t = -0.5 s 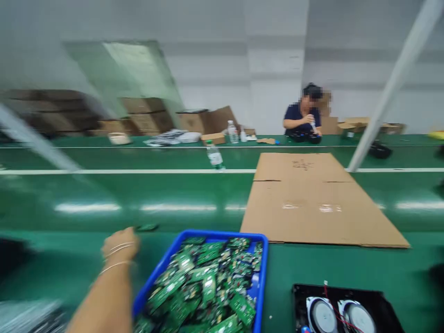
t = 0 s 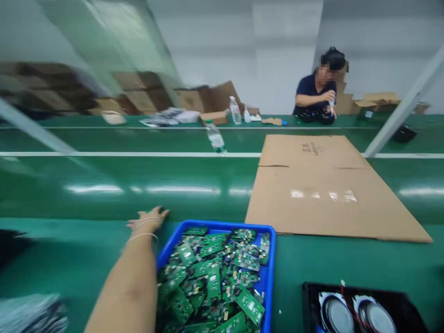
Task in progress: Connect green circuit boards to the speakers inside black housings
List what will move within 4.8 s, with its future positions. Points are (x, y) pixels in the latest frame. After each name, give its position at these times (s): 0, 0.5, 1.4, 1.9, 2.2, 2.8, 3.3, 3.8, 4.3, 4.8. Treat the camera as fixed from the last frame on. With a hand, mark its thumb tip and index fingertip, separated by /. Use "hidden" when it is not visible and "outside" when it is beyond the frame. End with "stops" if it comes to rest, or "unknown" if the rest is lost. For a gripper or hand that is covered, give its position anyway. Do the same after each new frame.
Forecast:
green circuit board: (157, 215) (169, 215) outside outside outside outside outside (341, 329) stops

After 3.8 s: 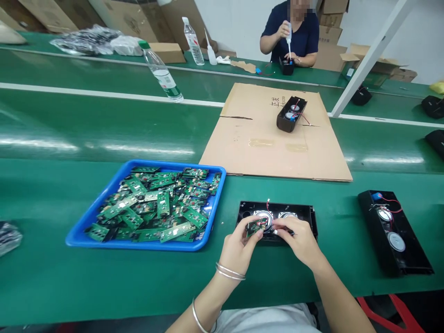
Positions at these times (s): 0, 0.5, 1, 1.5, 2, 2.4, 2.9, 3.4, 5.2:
black speaker housing: hidden hidden hidden hidden hidden hidden (283, 61) (283, 61) (260, 102)
left hand: (265, 232)/(261, 219) (263, 234)/(265, 221) (260, 232)/(265, 221) (261, 234)/(265, 224) (260, 232)/(259, 223) (258, 227)/(259, 220) (260, 228)/(263, 222) (260, 229)/(266, 225) (271, 89)/(269, 91)
right hand: (277, 226)/(269, 229) (270, 226)/(267, 232) (267, 225)/(266, 231) (268, 220)/(266, 218) (281, 215)/(277, 216) (272, 229)/(266, 230) (270, 223)/(268, 228) (268, 223)/(268, 219) unknown

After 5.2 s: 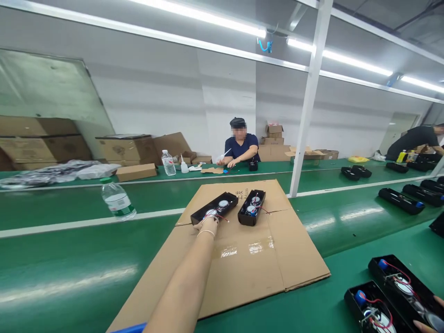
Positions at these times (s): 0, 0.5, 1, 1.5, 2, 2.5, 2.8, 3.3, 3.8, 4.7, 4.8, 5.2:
black speaker housing: (215, 209) (194, 300) outside outside stops
left hand: (224, 198)/(224, 198) (151, 308)/(159, 302) outside outside unknown

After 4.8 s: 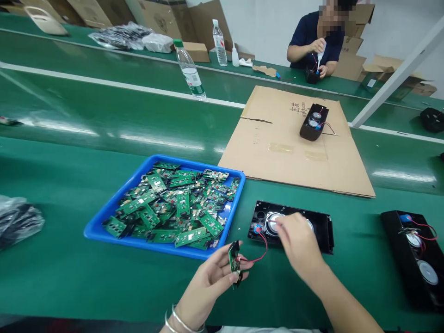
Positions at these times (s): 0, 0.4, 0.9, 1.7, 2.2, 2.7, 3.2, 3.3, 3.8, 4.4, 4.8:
green circuit board: (235, 264) (270, 266) (274, 251) (283, 231) (285, 235) (283, 228) (284, 221) (285, 229) (281, 233) (280, 231) (281, 229)
left hand: (242, 269)/(242, 246) (277, 273)/(274, 259) (282, 256)/(278, 243) (290, 237)/(292, 223) (287, 236)/(299, 223) (288, 231)/(290, 219) (290, 227)/(290, 215) (289, 233)/(292, 220) (282, 238)/(285, 222) (283, 234)/(284, 235) (284, 233)/(287, 234)
right hand: (273, 229)/(268, 228) (281, 221)/(279, 225) (289, 217)/(286, 221) (294, 234)/(292, 242) (292, 232)/(287, 226) (306, 228)/(295, 230) (293, 233)/(295, 240) (293, 227)/(294, 234) (292, 221)/(291, 222) (291, 228)/(287, 233) (291, 229)/(287, 236)

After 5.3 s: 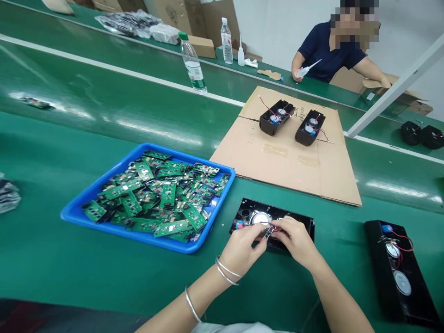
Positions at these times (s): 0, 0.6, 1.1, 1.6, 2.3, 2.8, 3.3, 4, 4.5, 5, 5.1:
black speaker housing: (272, 225) (272, 225) (272, 229) (280, 228) outside hidden hidden hidden hidden (424, 280) (424, 280)
black speaker housing: (277, 117) (277, 117) (277, 117) (277, 117) (277, 117) (280, 117) (269, 194) (279, 254) stops
green circuit board: (267, 231) (277, 233) (272, 235) (281, 251) outside hidden hidden hidden hidden hidden hidden
green circuit board: hidden hidden hidden hidden hidden hidden hidden hidden (169, 182) (200, 245) (203, 246)
left hand: (263, 236)/(271, 234) (266, 236)/(276, 231) (264, 238)/(271, 231) (269, 253)/(280, 252) (273, 142)/(270, 133) (275, 127)/(270, 122) (241, 209)/(236, 197) (203, 193)/(208, 184) (181, 184)/(181, 178) (203, 245)/(214, 229) (204, 249)/(217, 231)
right hand: (272, 229)/(266, 228) (277, 227)/(269, 226) (276, 259)/(279, 214) (283, 244)/(285, 223) (423, 244)/outside unknown

